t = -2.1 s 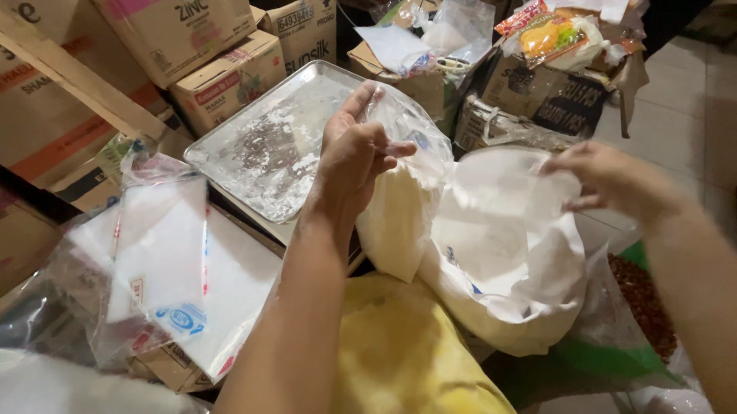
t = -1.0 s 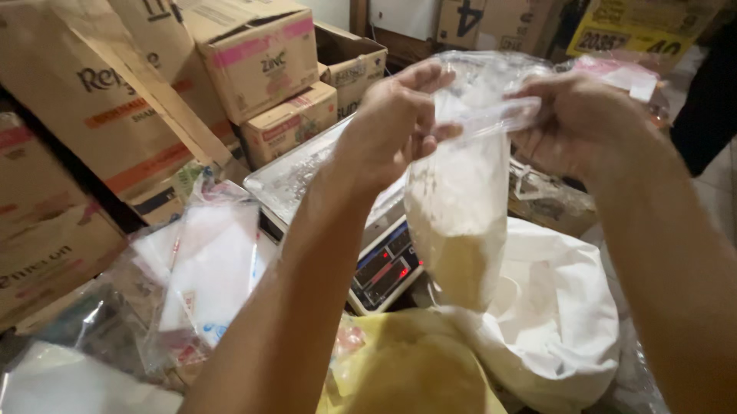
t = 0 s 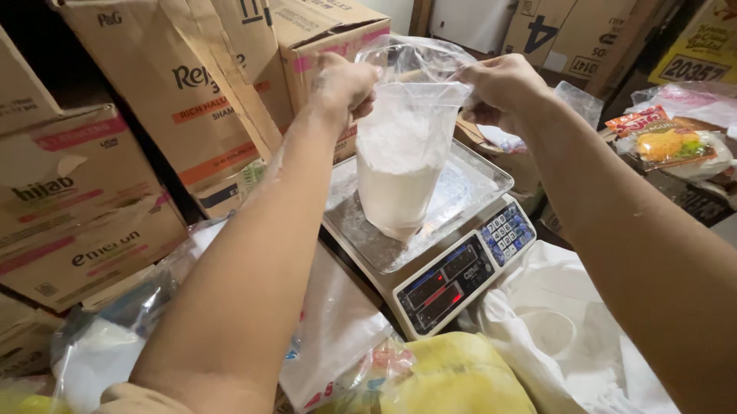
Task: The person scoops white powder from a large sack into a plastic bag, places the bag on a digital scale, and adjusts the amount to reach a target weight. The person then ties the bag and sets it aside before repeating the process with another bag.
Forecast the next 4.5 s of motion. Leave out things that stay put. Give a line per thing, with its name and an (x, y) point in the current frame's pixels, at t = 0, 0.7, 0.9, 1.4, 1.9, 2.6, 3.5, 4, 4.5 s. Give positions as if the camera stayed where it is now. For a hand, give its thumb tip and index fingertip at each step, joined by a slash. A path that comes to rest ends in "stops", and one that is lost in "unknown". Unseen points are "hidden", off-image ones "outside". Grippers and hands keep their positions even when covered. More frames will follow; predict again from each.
clear plastic bag of white powder: (401, 155) (402, 168) (403, 169) (407, 151) (410, 140) (408, 155) (402, 163) stops
left hand: (375, 72)/(369, 77) (345, 104)/(352, 106) (373, 82)/(367, 96) (369, 58)/(368, 79) (373, 41)/(372, 59) (375, 65)/(386, 85) (374, 113)/(380, 69) (504, 147)/(512, 118) (582, 380)/(573, 349)
right hand: (462, 71)/(453, 81) (478, 99)/(477, 100) (483, 90)/(480, 93) (497, 52)/(492, 60) (499, 46)/(497, 55) (486, 50)/(486, 56) (437, 124)/(427, 74) (552, 222)/(543, 211) (576, 365)/(572, 337)

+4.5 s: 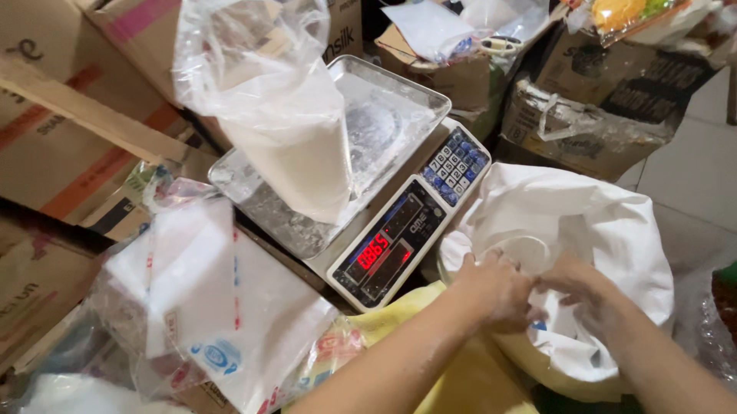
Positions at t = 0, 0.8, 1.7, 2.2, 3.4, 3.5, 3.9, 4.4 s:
clear plastic bag of white powder: (282, 127) (282, 127) (282, 127) (282, 127) (282, 127) (282, 127) (298, 134) (282, 139)
translucent plastic scoop jug: (527, 258) (528, 249) (523, 260) (543, 270) (563, 131) (521, 74) outside (244, 15)
left hand: (544, 323)/(535, 286) (490, 312)/(499, 303) (499, 320)/(497, 310) (488, 331)/(494, 300) (417, 195)/(401, 163) (339, 152)/(290, 126) (210, 76)/(212, 65) (199, 78)/(208, 56)
right hand: (551, 289)/(544, 260) (502, 253)/(545, 222) (514, 261)/(497, 239) (554, 234)/(560, 228) (636, 89)/(611, 99) (601, 14)/(577, 29) outside outside

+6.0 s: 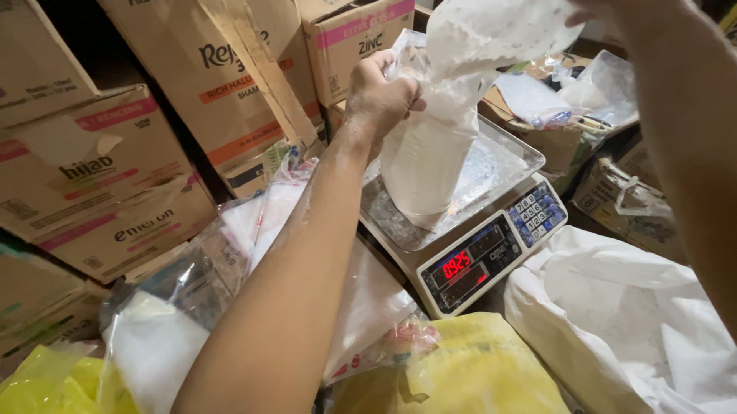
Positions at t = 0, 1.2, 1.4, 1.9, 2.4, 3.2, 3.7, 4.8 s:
translucent plastic scoop jug: (501, 32) (479, 55) (475, 70) (502, 44) (509, 44) (473, 79) (497, 63) (508, 54)
left hand: (415, 83)/(415, 67) (400, 47)/(397, 48) (404, 46)/(379, 67) (383, 46)/(364, 61) (377, 50)/(366, 61) (393, 59)/(383, 74) (373, 55)/(394, 66) (367, 61)/(382, 70)
right hand: (569, 2)/outside (469, 36)/outside (472, 42)/(482, 30) (538, 7)/outside outside (465, 53)/(480, 40) (529, 27)/(551, 26) (546, 22)/(565, 18)

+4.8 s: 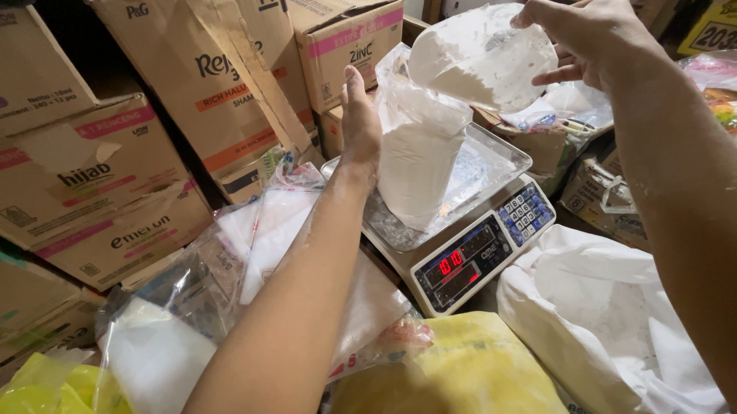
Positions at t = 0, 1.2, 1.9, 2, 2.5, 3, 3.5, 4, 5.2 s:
translucent plastic scoop jug: (484, 58) (474, 78) (484, 72) (485, 74) (520, 93) (590, 154) (620, 310) (606, 337) hidden
left hand: (348, 68)/(365, 77) (358, 62)/(396, 80) (344, 78)/(393, 85) (348, 86)/(394, 92) (434, 174)/(445, 186) (516, 188)/(522, 199) (542, 220)/(539, 224) (586, 247)/(586, 275) (407, 79)/(370, 84)
right hand: (516, 27)/(535, 22) (503, 42)/(524, 57) (523, 35)/(537, 49) (526, 38)/(539, 51) (573, 67)/(575, 81) (650, 147)/(637, 160) (653, 283)/(646, 289) (602, 291)/(608, 310) (456, 98)/(459, 103)

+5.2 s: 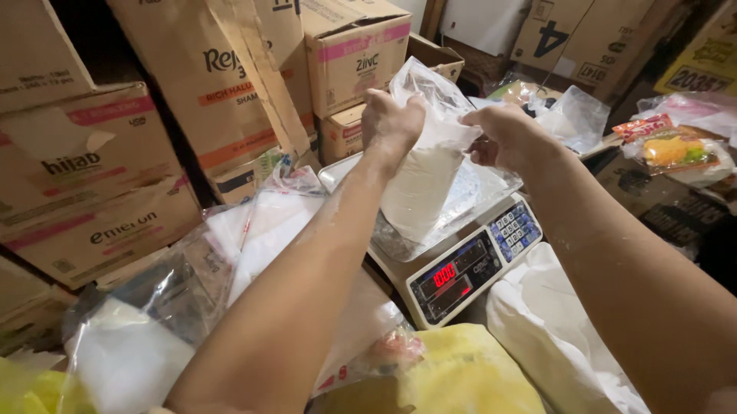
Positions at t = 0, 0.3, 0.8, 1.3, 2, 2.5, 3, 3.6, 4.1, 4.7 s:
clear plastic bag of white powder: (424, 164) (426, 160) (421, 154) (421, 149) (417, 143) (419, 148) (415, 172) (415, 171) (415, 172) (418, 180)
left hand: (417, 96)/(378, 98) (415, 82)/(411, 90) (384, 54)/(391, 55) (371, 29)/(380, 47) (358, 7)/(363, 18) (428, 99)/(377, 69) (440, 89)/(440, 80) (457, 124)/(445, 100) (441, 87)/(444, 107) (477, 97)/(473, 85)
right hand: (461, 119)/(463, 124) (479, 89)/(492, 100) (505, 63)/(517, 66) (514, 60)/(509, 60) outside/(574, 3) (443, 125)/(445, 105) (415, 121)/(414, 100) (409, 57)/(415, 43) (450, 99)/(460, 56) (439, 130)/(428, 122)

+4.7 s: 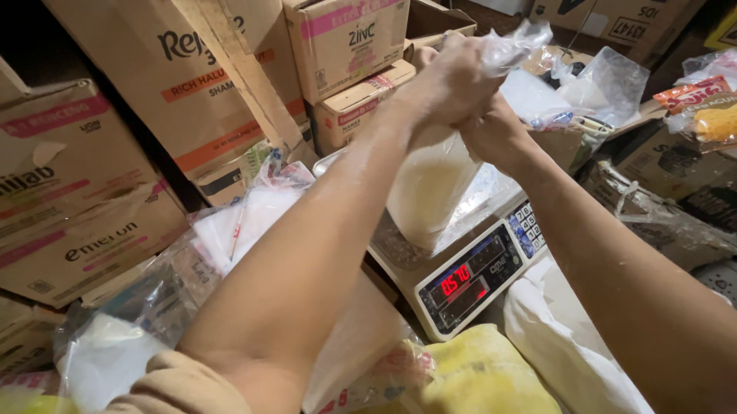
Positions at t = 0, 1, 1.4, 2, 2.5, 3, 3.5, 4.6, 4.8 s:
clear plastic bag of white powder: (431, 175) (436, 178) (434, 185) (435, 198) (419, 196) (418, 206) (414, 231) (461, 376) (468, 412)
left hand: (503, 73)/(497, 57) (473, 109)/(481, 117) (469, 98)/(475, 105) (463, 113)/(458, 147) (425, 113)/(428, 140) (445, 128)/(434, 136) (439, 149)/(426, 167) (506, 241)/(509, 279) (497, 290)/(501, 324)
right hand: (455, 115)/(442, 105) (466, 105)/(457, 108) (478, 63)/(467, 67) (518, 48)/(515, 37) (463, 109)/(440, 104) (457, 67)/(434, 79) (448, 138)/(431, 169) (599, 139)/(594, 136) (571, 248)/(560, 236)

